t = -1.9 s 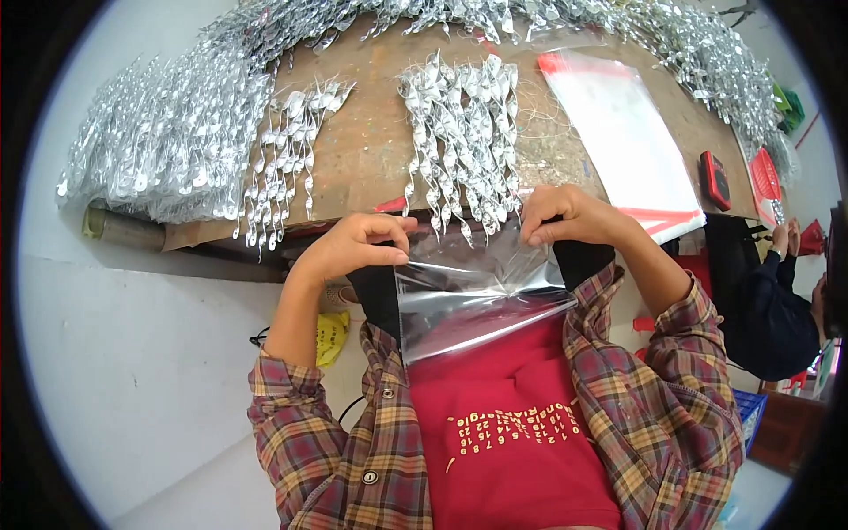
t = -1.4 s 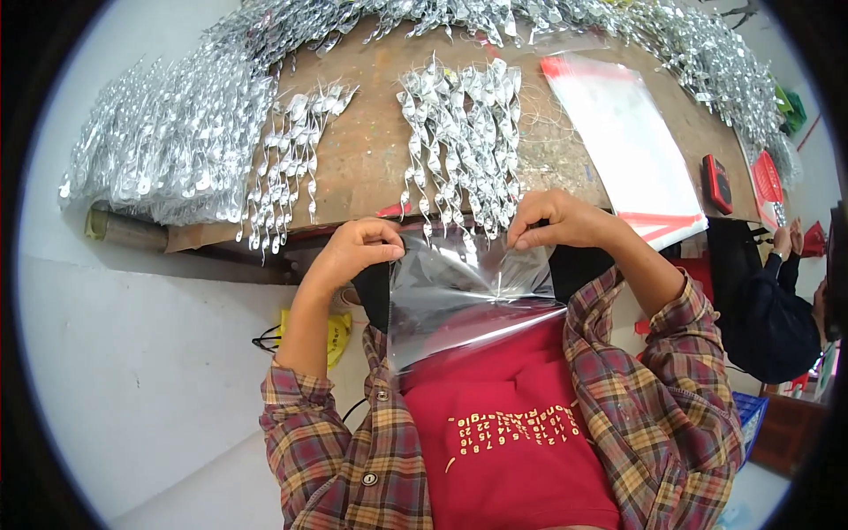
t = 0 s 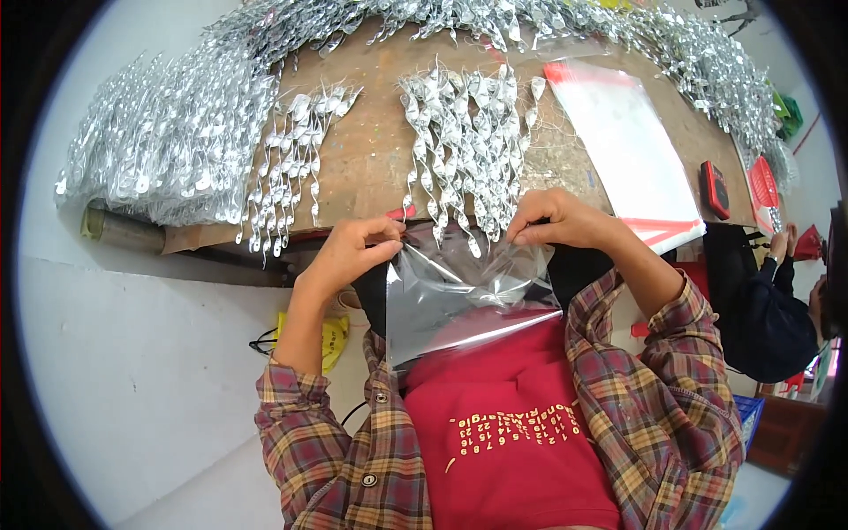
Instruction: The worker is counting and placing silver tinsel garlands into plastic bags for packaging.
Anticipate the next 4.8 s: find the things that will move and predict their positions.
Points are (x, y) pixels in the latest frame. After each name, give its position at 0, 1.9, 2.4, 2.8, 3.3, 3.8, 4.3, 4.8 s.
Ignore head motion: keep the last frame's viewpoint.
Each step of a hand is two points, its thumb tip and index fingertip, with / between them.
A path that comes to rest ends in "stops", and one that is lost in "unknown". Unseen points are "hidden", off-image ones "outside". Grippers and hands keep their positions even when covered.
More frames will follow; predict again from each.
clear plastic bag: (468, 291) (449, 264) (460, 269) (476, 292) (470, 272) (471, 278) (441, 287) (431, 311)
bunch of silver tinsel garlands: (466, 148) (477, 162) (476, 171) (478, 169) (480, 165) (485, 163) (511, 172) (511, 172)
left hand: (394, 247)/(394, 244) (464, 188)/(461, 157) (435, 171)/(433, 152) (412, 213)/(394, 198) (450, 177)/(441, 156) (419, 203)/(408, 188) (308, 240)/(313, 236) (306, 285)/(311, 250)
right hand: (521, 245)/(513, 237) (469, 148)/(492, 105) (451, 165)/(476, 109) unknown

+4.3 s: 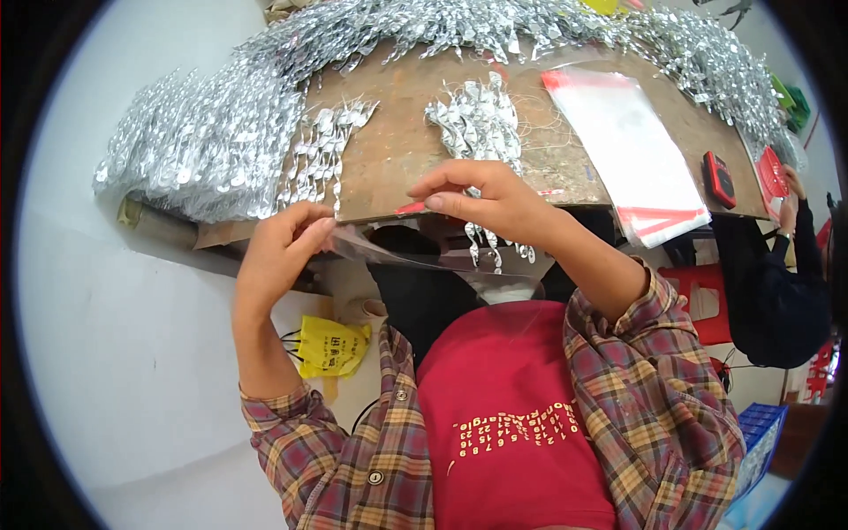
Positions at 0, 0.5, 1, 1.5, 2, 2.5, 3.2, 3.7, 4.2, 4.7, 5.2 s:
clear plastic bag: (444, 268) (424, 269) (380, 309) (358, 287) (304, 253) (341, 334) (328, 274) (268, 233) (316, 340) (491, 363) (494, 333)
left hand: (327, 222)/(332, 221) (320, 242)/(326, 215) (253, 246)/(263, 217) (278, 258)/(265, 222) (229, 262)/(221, 260) (208, 309)/(204, 286) (262, 230)/(245, 184) (103, 221)/(104, 217) (233, 176)/(229, 189) (455, 300)/(446, 298) (458, 284)/(453, 278)
right hand: (431, 203)/(416, 195) (344, 184)/(316, 183) (370, 239)/(362, 233) (332, 207)/(324, 191) (297, 187)/(284, 188) (344, 264)/(325, 235) (310, 196)/(314, 185) (305, 131)/(329, 115) (342, 136)/(358, 151) (543, 290)/(540, 292) (546, 269)/(546, 264)

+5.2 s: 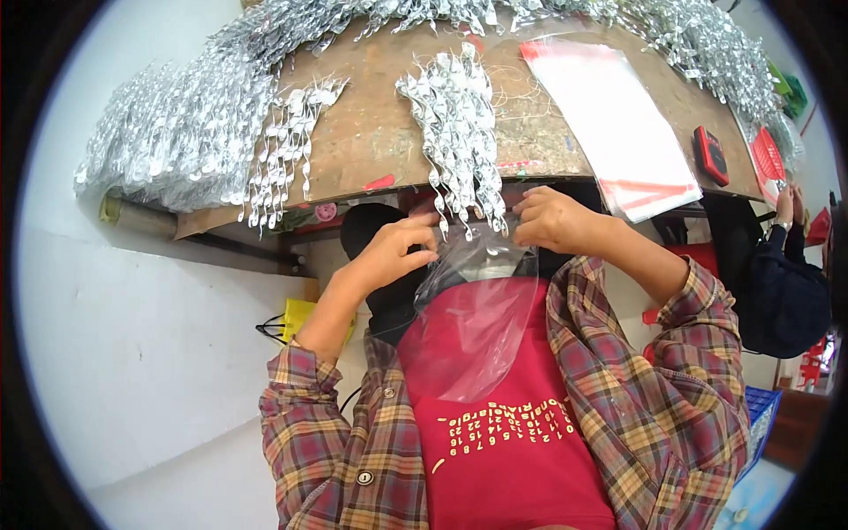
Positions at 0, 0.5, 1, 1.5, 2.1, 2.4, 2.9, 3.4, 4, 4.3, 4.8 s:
clear plastic bag: (470, 311) (474, 365) (482, 353) (475, 319) (467, 251) (461, 232) (446, 208) (443, 194) (436, 192) (434, 197) (445, 208)
bunch of silver tinsel garlands: (458, 135) (458, 135) (458, 135) (458, 135) (458, 135) (442, 87) (436, 101) (423, 97) (433, 122) (419, 105) (438, 108)
left hand: (431, 260)/(426, 254) (416, 249)/(416, 243) (411, 229)/(412, 222) (413, 198)/(413, 194) (410, 151)/(408, 150) (404, 154)/(403, 154) (400, 152)/(402, 153) (399, 154)/(402, 156) (400, 152)/(402, 153) (396, 149)/(399, 151) (395, 145)/(396, 145)
right hand: (524, 244)/(524, 239) (532, 217)/(528, 224) (521, 195)/(517, 202) (509, 176)/(506, 181) (505, 134)/(499, 136) (496, 58)/(494, 47) (470, 62)/(474, 63) (427, 72)/(441, 75) (359, 67)/(365, 69) (391, 84)/(397, 88) (416, 49)/(420, 55)

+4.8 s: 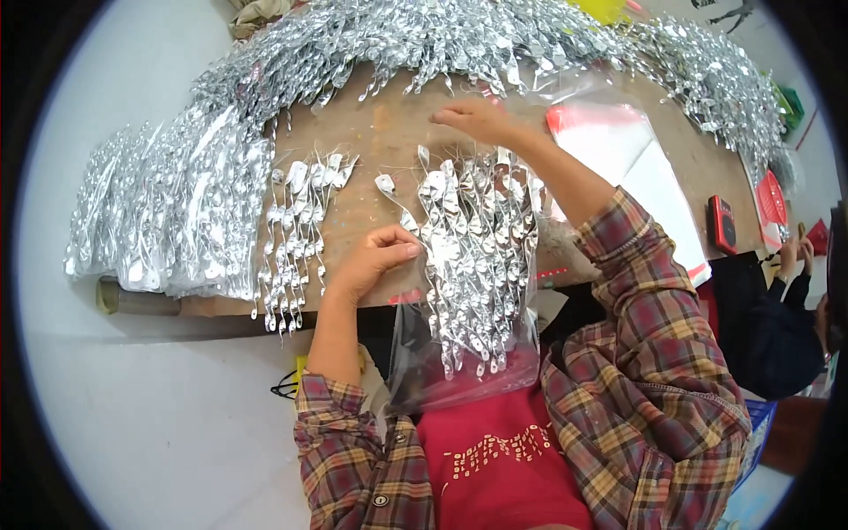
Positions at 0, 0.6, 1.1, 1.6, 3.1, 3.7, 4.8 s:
clear plastic bag: (469, 318) (465, 320) (466, 318) (463, 325) (442, 126) (456, 77) (479, 210)
bunch of silver tinsel garlands: (477, 254) (467, 267) (467, 265) (463, 269) (442, 137) (455, 88) (464, 190)
left hand: (415, 249)/(415, 246) (409, 255)/(409, 253) (411, 252)/(411, 248) (401, 255)/(401, 251) (256, 34)/(270, 34) outside (464, 304)/(475, 314)
right hand: (431, 124)/(434, 126) (387, 188)/(389, 184) (523, 149)/(513, 151) (528, 265)/(521, 255) (601, 1)/outside (616, 10)/(627, 8) (514, 316)/(514, 308)

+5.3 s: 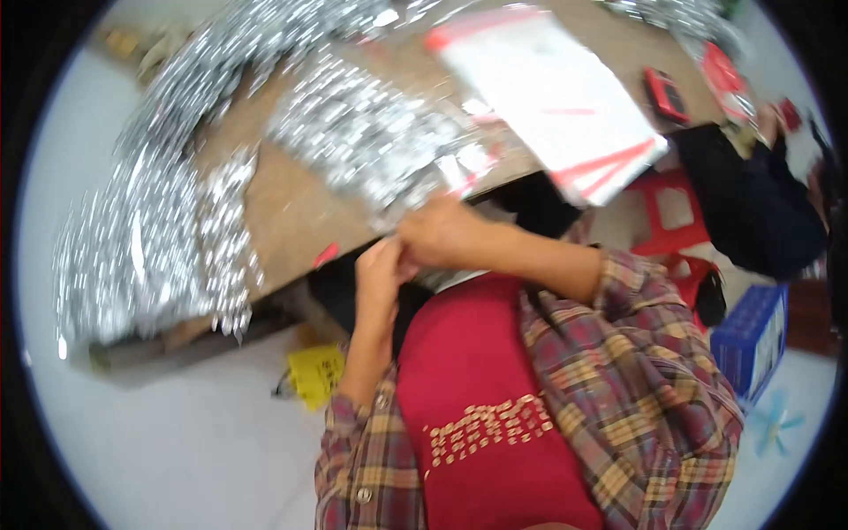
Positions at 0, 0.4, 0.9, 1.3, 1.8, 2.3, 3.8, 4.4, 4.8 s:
clear plastic bag: (378, 139) (374, 148) (374, 148) (379, 150) (376, 150) (380, 138) (391, 155) (366, 165) (362, 170)
bunch of silver tinsel garlands: (364, 130) (356, 140) (356, 140) (361, 137) (358, 139) (363, 130) (377, 143) (363, 148) (358, 154)
thin red adhesive backing strip: hidden hidden hidden hidden hidden (427, 159) (400, 225) (400, 225) (417, 264)
left hand: (397, 237)/(412, 245) (375, 251)/(388, 253) (340, 262)/(339, 268) (370, 248)/(375, 207) (373, 240)/(377, 213) (366, 245)/(372, 219) (361, 252)/(365, 236) (367, 258)/(370, 244) (367, 261)/(372, 244)
right hand: (410, 262)/(417, 243) (586, 172)/(591, 173) (657, 288)/(657, 285) (656, 264)/(651, 260) (631, 179)/(628, 157) (398, 229)/(376, 194) (478, 216)/(462, 203) (468, 224)/(443, 209) (420, 241)/(399, 240)

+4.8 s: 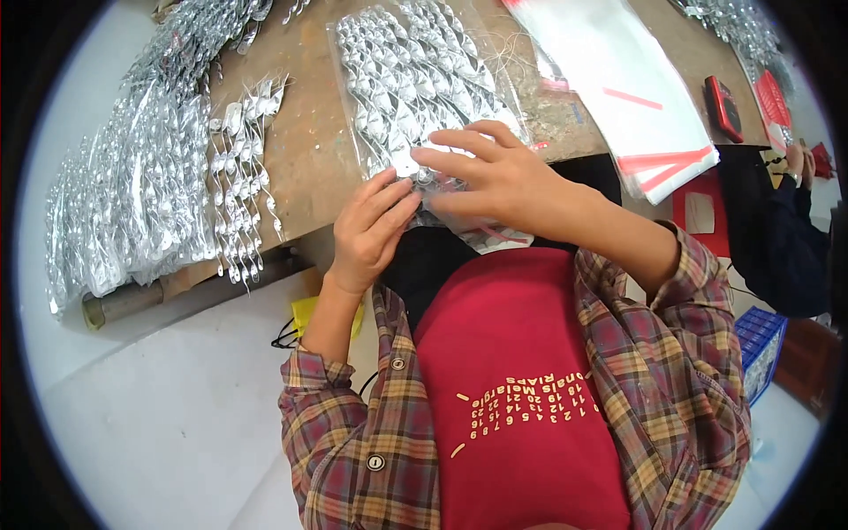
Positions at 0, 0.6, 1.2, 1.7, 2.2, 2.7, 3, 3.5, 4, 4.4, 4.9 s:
clear plastic bag: (424, 109) (430, 110) (435, 101) (427, 97) (415, 94) (423, 86) (424, 78) (423, 85) (417, 111) (287, 99) (110, 214)
bunch of silver tinsel garlands: (417, 90) (423, 93) (429, 83) (424, 92) (415, 88) (420, 80) (421, 74) (424, 82) (415, 109) (288, 99) (112, 212)
left hand: (407, 212)/(418, 195) (400, 210)/(411, 195) (403, 201)/(423, 185) (385, 198)/(393, 184) (385, 177)/(372, 151) (451, 193)/(444, 146) (445, 192)/(431, 142) (406, 203)/(368, 163) (423, 195)/(443, 173) (255, 203)/(266, 166) (94, 246)/(67, 262)
right hand: (475, 199)/(453, 196) (706, 284)/(702, 279) (555, 182)/(531, 161) (526, 144)/(510, 141) (520, 126)/(506, 88) (466, 190)/(453, 139) (479, 177)/(474, 125) (493, 167)/(502, 127) (505, 191)/(512, 193) (545, 186)/(540, 181) (533, 191)/(530, 188)

